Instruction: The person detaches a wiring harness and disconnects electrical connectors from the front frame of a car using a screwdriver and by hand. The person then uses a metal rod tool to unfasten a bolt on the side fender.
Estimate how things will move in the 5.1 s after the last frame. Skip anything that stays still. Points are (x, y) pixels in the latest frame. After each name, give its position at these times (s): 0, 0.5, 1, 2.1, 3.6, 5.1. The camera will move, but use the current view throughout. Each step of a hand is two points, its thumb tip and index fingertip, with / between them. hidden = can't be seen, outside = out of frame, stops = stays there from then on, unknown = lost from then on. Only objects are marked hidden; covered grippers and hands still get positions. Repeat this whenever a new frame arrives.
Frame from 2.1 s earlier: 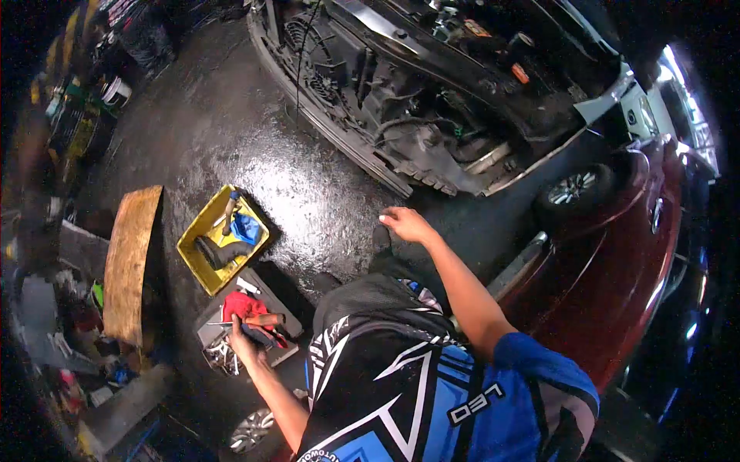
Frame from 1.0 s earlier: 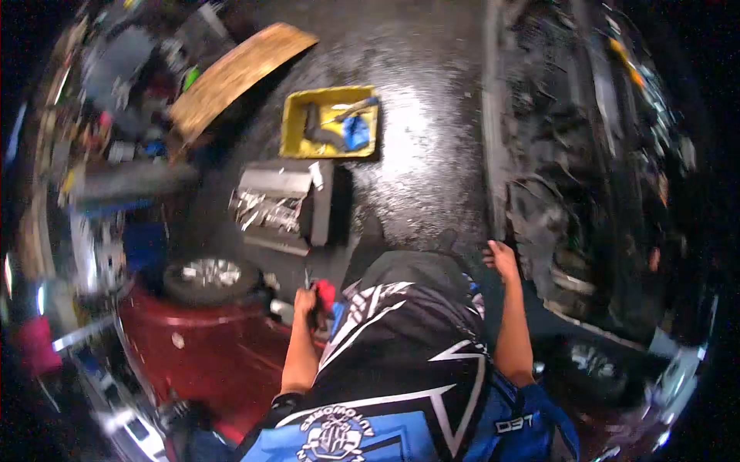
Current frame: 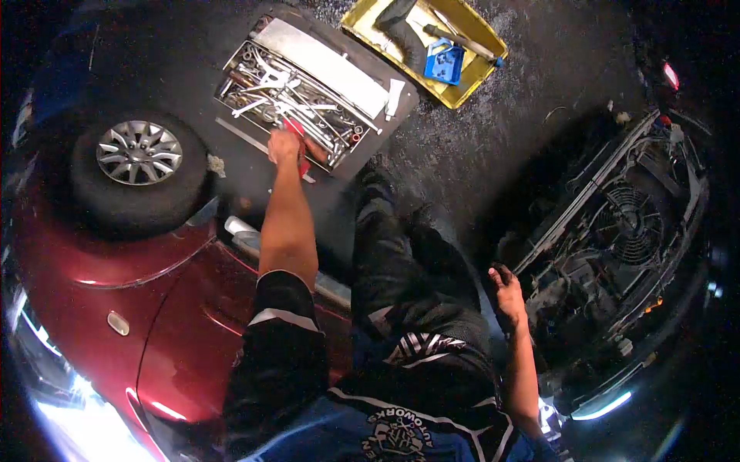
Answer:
red and black cap: (297, 141) (304, 120) (344, 105) (502, 349) (532, 305) (532, 305)
metal T-handle socket wrench: hidden hidden (348, 101) (497, 386) (481, 353) (480, 344)
left hand: (290, 130)/(281, 135) (310, 98)/(296, 110) (379, 101)/(343, 82) (517, 388)/(515, 393) (490, 350)/(487, 347) (494, 343)/(490, 342)
right hand: (491, 271)/(494, 267) (499, 262)/(498, 259) (512, 303)/(510, 291) (494, 390)/(492, 386) (466, 362)/(465, 360) (460, 352)/(462, 350)

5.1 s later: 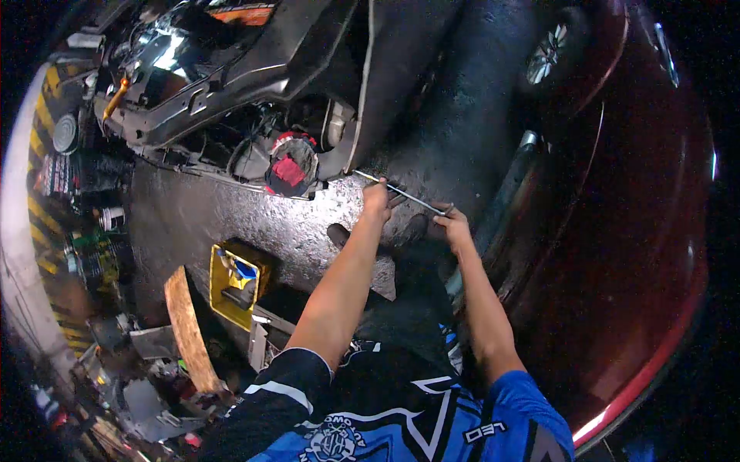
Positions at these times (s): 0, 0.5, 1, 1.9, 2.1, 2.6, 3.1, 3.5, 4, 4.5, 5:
metal T-handle socket wrench: (401, 193) (402, 192) (403, 192) (402, 194) (396, 192) (385, 185) (383, 185) (391, 192) (392, 186) (387, 188) (392, 185)
left hand: (383, 176)/(390, 177) (381, 175)/(384, 179) (379, 175)/(384, 176) (376, 172)/(384, 175) (374, 172)/(383, 175) (362, 167)/(366, 178) (358, 169)/(368, 171) (361, 171)/(368, 170) (364, 169)/(370, 172) (361, 173)/(368, 176) (366, 169)/(373, 179)
right hand: (437, 215)/(436, 208) (444, 208)/(435, 207) (443, 210)/(438, 204) (437, 218)/(441, 199) (420, 203)/(427, 198) (404, 196)/(409, 189) (405, 196)/(412, 193) (402, 200)/(403, 203) (406, 196)/(409, 195) (401, 196)/(405, 190) (403, 191)/(407, 178)

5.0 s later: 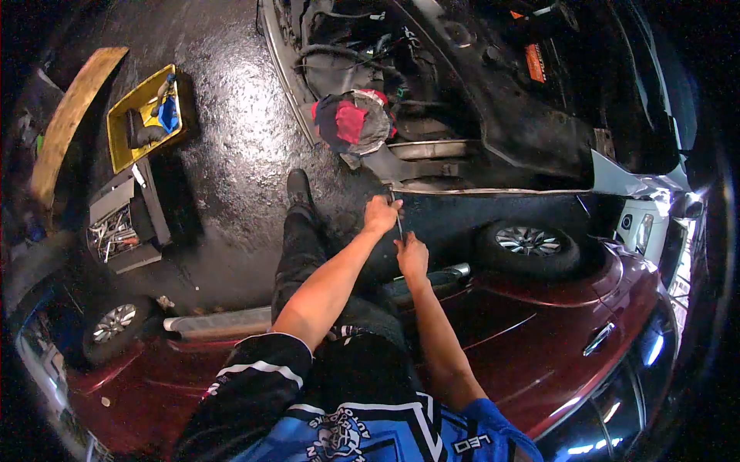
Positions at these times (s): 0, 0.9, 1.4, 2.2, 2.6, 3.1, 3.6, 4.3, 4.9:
right hand: (400, 240)/(410, 234) (394, 241)/(395, 240) (391, 241)/(393, 238) (395, 239)/(396, 242) (396, 237)/(391, 241) (395, 236)/(393, 236) (394, 239)/(397, 239) (388, 239)/(391, 241) (394, 239)/(403, 238)

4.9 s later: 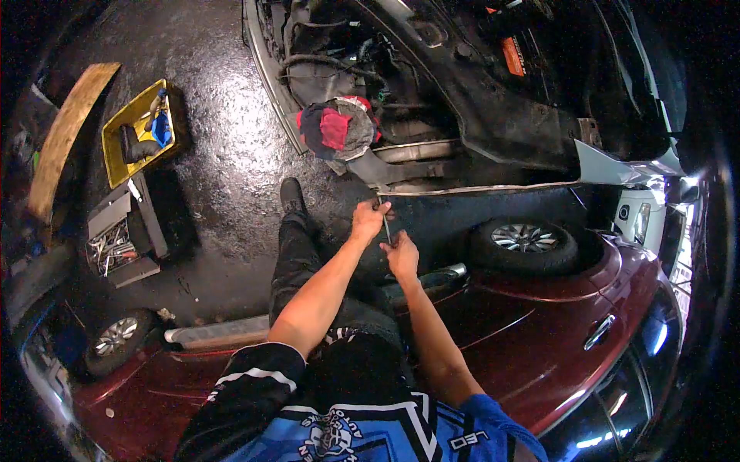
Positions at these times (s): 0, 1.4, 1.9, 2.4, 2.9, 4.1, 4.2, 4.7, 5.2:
metal T-handle socket wrench: (387, 231) (385, 228) (385, 230) (387, 229) (384, 232) (386, 223) (386, 223) (385, 231) (372, 236)
left hand: (387, 203)/(386, 205) (373, 191)/(378, 192) (373, 193)/(379, 193) (373, 191)/(379, 190) (370, 191)/(378, 191) (375, 193)/(379, 192) (375, 192)/(379, 192) (370, 200)/(375, 200) (352, 210)/(359, 207)

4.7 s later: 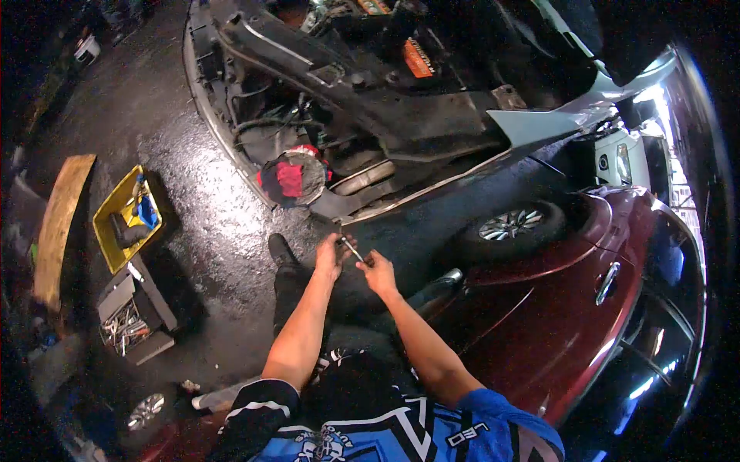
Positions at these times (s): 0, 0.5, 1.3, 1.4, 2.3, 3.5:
metal T-handle socket wrench: (358, 256) (345, 263) (300, 271) (295, 265) (175, 173) (139, 110)
left hand: (337, 233)/(342, 232) (319, 245)/(326, 241) (162, 297)/(167, 291) (148, 297)/(153, 291) (104, 245)/(107, 245) (94, 221)/(97, 226)
right hand: (358, 262)/(368, 259) (347, 271)/(357, 264) (297, 275)/(306, 273) (292, 269)/(300, 268) (173, 177)/(181, 178) (135, 112)/(143, 112)

